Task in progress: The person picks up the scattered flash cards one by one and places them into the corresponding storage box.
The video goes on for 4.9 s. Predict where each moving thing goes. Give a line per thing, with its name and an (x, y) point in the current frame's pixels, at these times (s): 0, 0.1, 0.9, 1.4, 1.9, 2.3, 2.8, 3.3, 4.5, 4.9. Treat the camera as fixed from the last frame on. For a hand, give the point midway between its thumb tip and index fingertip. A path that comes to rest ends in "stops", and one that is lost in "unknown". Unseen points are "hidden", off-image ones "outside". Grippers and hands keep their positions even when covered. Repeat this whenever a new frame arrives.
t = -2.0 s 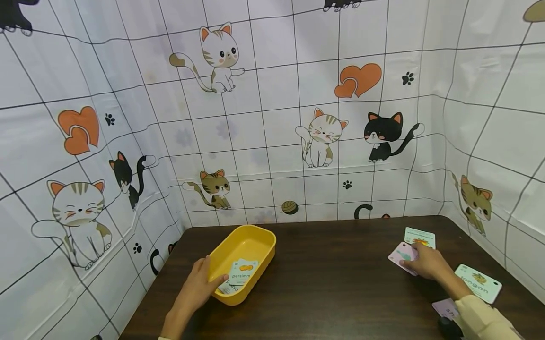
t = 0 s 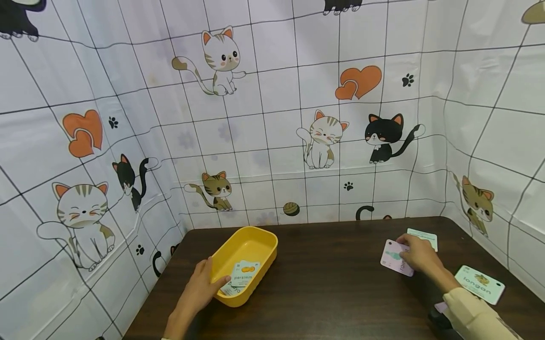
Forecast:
pink flash card with teal picture: (397, 257) (395, 258) (384, 252) (377, 248) (371, 246) (365, 244) (360, 244) (350, 244) (334, 240) (326, 241)
right hand: (404, 247) (402, 247) (391, 241) (386, 237) (379, 236) (373, 235) (369, 234) (360, 235) (344, 233) (336, 233)

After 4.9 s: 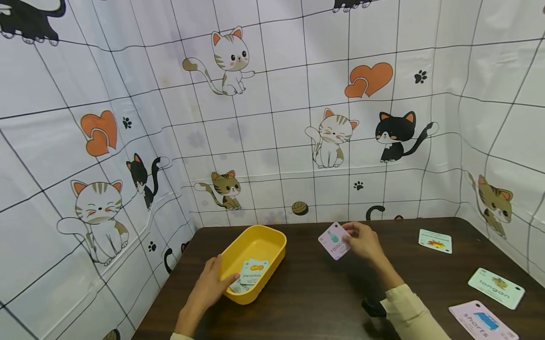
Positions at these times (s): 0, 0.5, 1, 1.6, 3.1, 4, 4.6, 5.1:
pink flash card with teal picture: (335, 241) (325, 241) (318, 242) (303, 242) (277, 244) (264, 244) (255, 251) (250, 260)
right hand: (346, 233) (335, 233) (329, 235) (313, 235) (286, 235) (272, 235) (262, 240) (257, 249)

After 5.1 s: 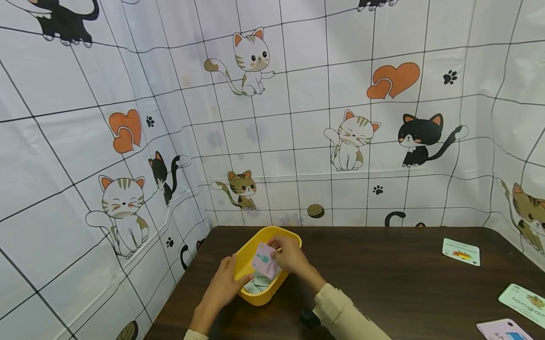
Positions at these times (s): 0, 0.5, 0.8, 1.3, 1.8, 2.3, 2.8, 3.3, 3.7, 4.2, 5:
right hand: (272, 251) (271, 254) (270, 255) (271, 256) (275, 253) (290, 248) (317, 245) (339, 245) (353, 246) (376, 246) (419, 255)

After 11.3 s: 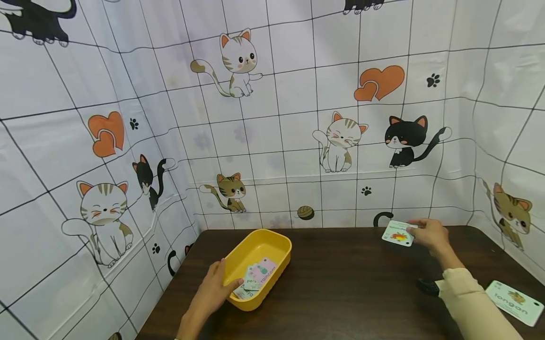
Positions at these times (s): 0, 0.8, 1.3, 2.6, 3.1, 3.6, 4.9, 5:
mint flash card with red-yellow picture: (399, 233) (378, 233) (369, 230) (351, 231) (344, 231) (332, 231) (305, 236) (302, 237)
right hand: (412, 226) (390, 225) (379, 222) (361, 222) (352, 223) (341, 222) (312, 225) (309, 226)

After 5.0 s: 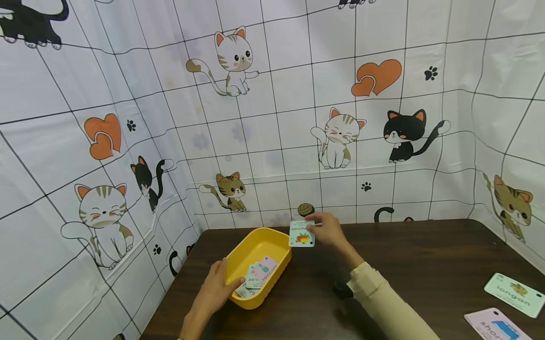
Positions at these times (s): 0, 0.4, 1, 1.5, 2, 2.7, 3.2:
mint flash card with red-yellow picture: (302, 234) (289, 237) (276, 244) (267, 251) (260, 260) (253, 274) (251, 279)
right hand: (309, 223) (295, 225) (280, 232) (270, 239) (261, 248) (254, 260) (252, 265)

